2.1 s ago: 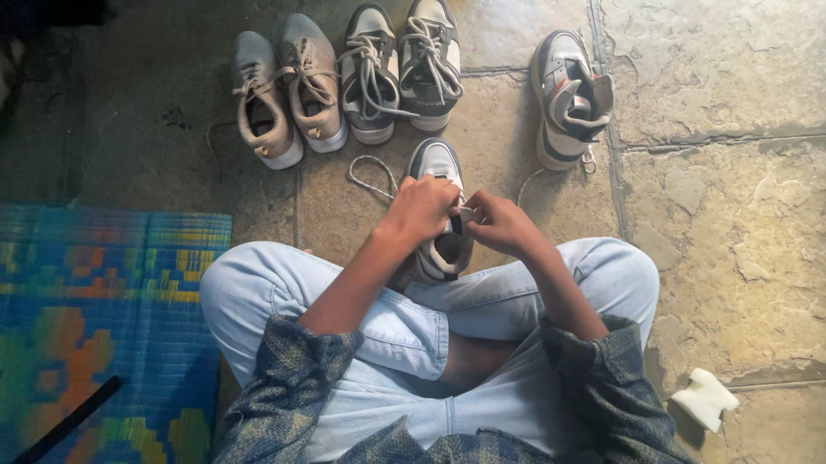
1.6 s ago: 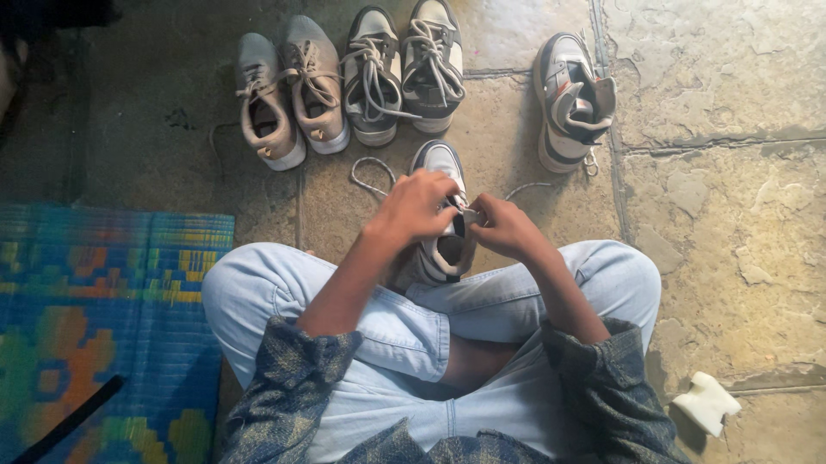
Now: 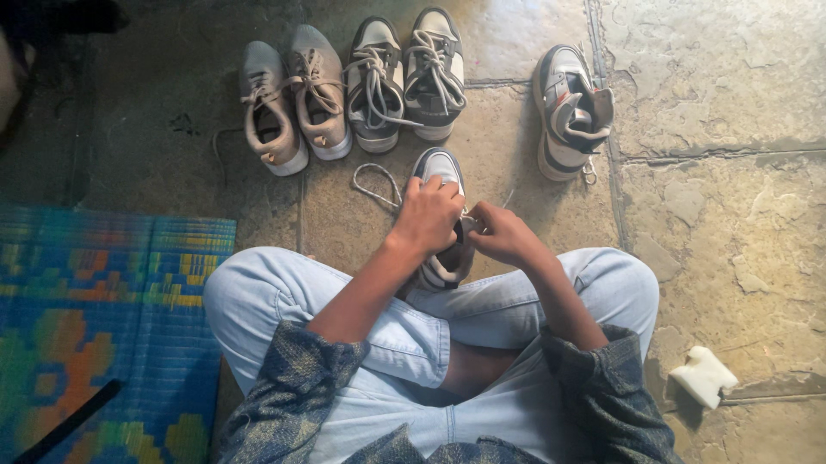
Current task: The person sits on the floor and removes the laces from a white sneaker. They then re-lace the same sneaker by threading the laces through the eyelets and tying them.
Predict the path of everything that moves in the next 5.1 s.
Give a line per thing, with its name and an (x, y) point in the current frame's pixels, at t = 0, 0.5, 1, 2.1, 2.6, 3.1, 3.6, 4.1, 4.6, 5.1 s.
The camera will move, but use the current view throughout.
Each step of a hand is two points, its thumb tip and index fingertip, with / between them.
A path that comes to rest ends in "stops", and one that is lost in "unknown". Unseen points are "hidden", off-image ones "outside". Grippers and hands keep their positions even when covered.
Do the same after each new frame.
white shoelace: (465, 214) (421, 192) (387, 172) (436, 199) (422, 201) (421, 201) (440, 202) (442, 200) (452, 210) (445, 203)
left hand: (447, 222)/(453, 209) (388, 159)/(385, 161) (320, 122)/(317, 124) (436, 187)/(432, 183) (415, 156)/(411, 154) (421, 188)/(403, 195) (431, 229)/(423, 228) (439, 230)/(431, 213) (439, 233)/(427, 227) (434, 232)/(425, 231)
right hand: (473, 235)/(474, 221) (474, 234)/(474, 220) (472, 232)/(474, 219) (477, 238)/(480, 225) (475, 232)/(478, 216) (442, 230)/(445, 214) (449, 217)/(454, 210) (446, 224)/(444, 219) (478, 201)/(484, 199) (450, 228)/(443, 218)

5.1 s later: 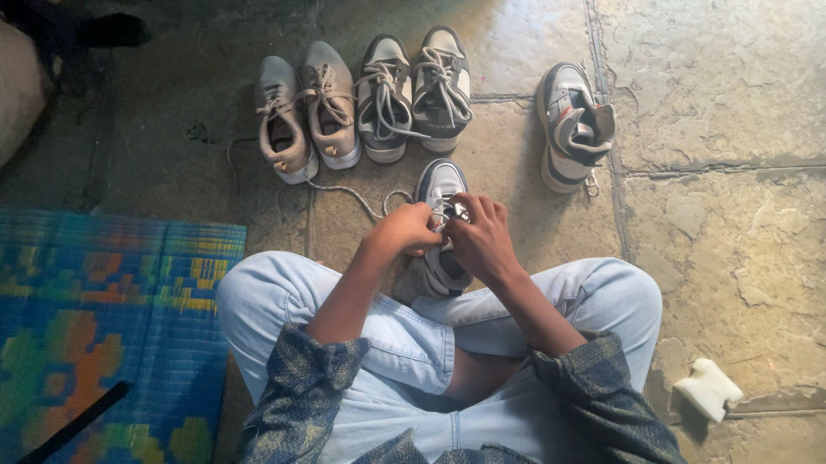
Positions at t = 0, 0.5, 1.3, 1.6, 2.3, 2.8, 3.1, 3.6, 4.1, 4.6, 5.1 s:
white shoelace: (449, 213) (466, 217) (478, 214) (493, 208) (461, 216) (469, 217) (497, 226) (469, 194) (372, 199) (384, 204) (388, 205)
left hand: (438, 241)/(428, 240) (442, 241)/(428, 235) (436, 243)/(425, 236) (442, 240)/(427, 232) (440, 244)/(426, 235) (432, 245)/(426, 235) (442, 241)/(423, 236) (486, 234)/(489, 200) (448, 179)/(442, 169) (470, 238)/(455, 218) (470, 240)/(461, 229)
right hand: (454, 238)/(447, 228) (498, 201)/(505, 198) (520, 194)/(523, 192) (557, 178)/(557, 180) (466, 225)/(465, 210) (506, 199)/(508, 198) (576, 172)/(579, 176) (512, 196)/(500, 185) (463, 229)/(456, 210) (468, 228)/(465, 222) (481, 218)/(481, 217)

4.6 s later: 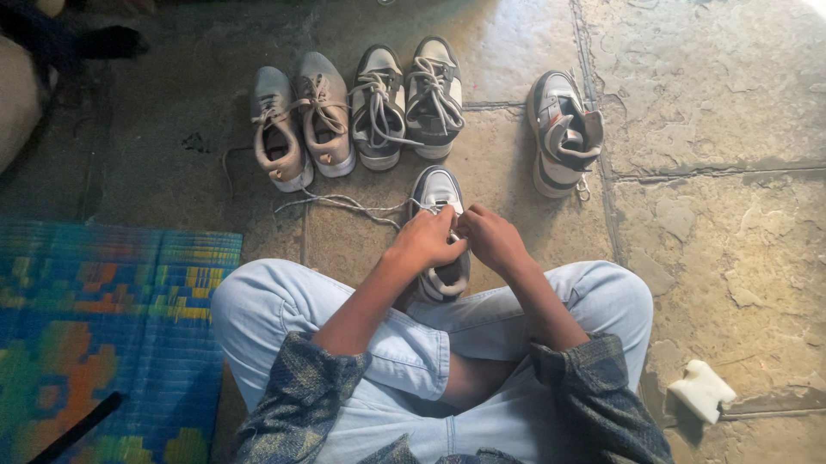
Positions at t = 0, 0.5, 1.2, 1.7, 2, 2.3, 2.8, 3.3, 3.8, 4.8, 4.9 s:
white shoelace: (381, 210) (385, 211) (383, 210) (383, 214) (384, 215) (387, 217) (466, 224) (459, 215) stops
left hand: (465, 242)/(451, 223) (466, 244)/(456, 234) (468, 242)/(454, 237) (467, 224)/(462, 208) (465, 226)/(462, 212) (466, 230)/(464, 212) (463, 236)/(459, 218) (460, 239)/(451, 234) stops
right hand: (464, 233)/(461, 227) (477, 223)/(476, 223) (480, 221)/(479, 219) (470, 225)/(470, 222) (478, 224)/(475, 224) (472, 231)/(469, 222) (486, 227)/(484, 213) (472, 232)/(471, 226) stops

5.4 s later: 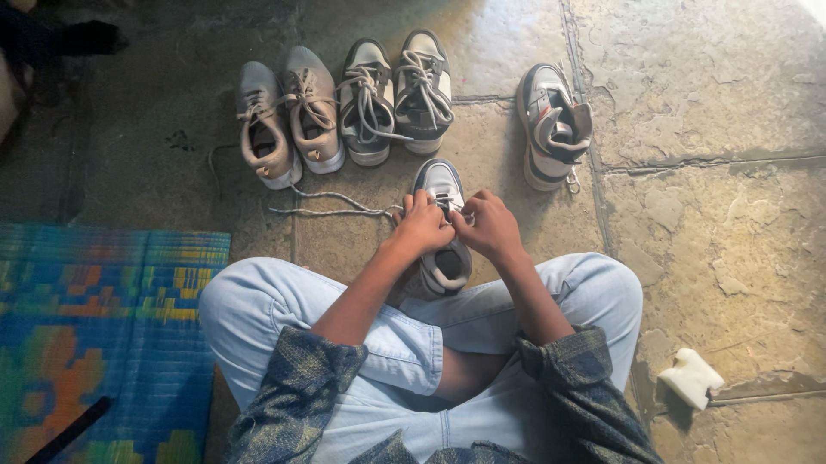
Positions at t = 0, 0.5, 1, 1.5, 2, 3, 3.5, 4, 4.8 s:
white shoelace: (453, 210) (472, 210) (466, 201) (459, 216) (477, 208) (478, 207) (456, 213) (464, 214) (488, 214)
right hand: (452, 217)/(463, 218) (489, 187)/(478, 194) (467, 203)/(469, 206) (461, 226)/(457, 210) (511, 178)/(501, 180) (510, 175)/(500, 178) (464, 226)/(459, 220) (474, 212)/(472, 207) (558, 165)/(550, 165)

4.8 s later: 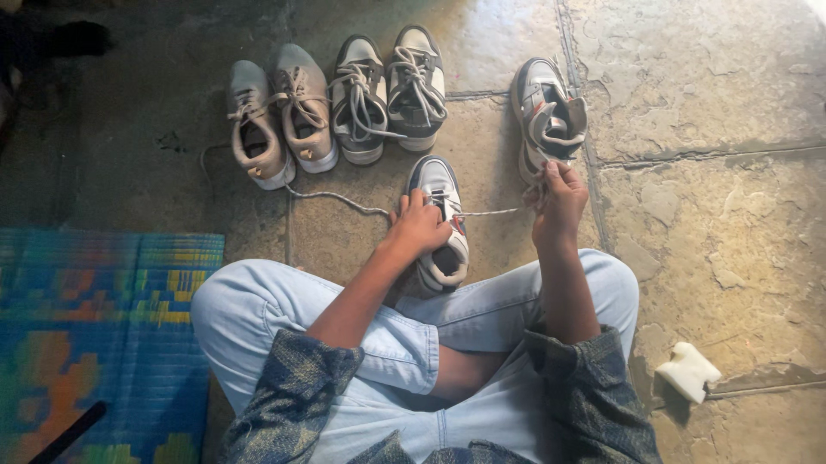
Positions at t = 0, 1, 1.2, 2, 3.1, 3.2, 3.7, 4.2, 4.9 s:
white shoelace: (484, 214) (384, 206) (362, 190) (387, 204) (392, 206) (470, 213) (466, 217) (461, 213) (468, 218)
left hand: (450, 227)/(438, 226) (310, 130)/(300, 119) (439, 195)/(435, 182) (464, 221)/(457, 215) stops
right hand: (554, 164)/(546, 164) (458, 220)/(458, 219) (462, 219)/(464, 219) (468, 218)/(469, 213) (477, 216)/(473, 215) (492, 206)/(489, 204) (480, 214)/(476, 215) (470, 222)/(467, 219) (482, 217)/(476, 217)

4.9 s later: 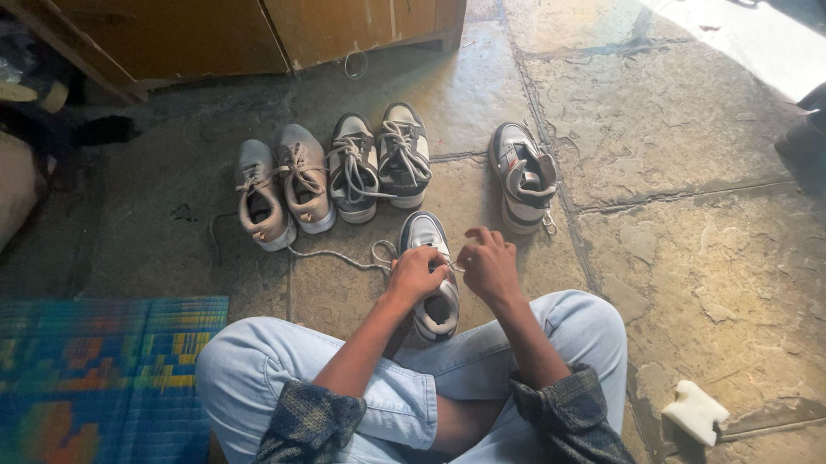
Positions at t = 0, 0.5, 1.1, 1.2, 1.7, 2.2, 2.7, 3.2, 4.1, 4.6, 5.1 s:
right hand: (467, 265)/(461, 265) (480, 254)/(481, 250) (490, 241)/(487, 238) (494, 243)/(492, 238) (464, 262)/(459, 262) (467, 263)/(462, 263) (466, 268)/(461, 267) (510, 245)/(511, 244) (461, 266)/(458, 266) (465, 269)/(464, 268) (468, 267)/(465, 266)

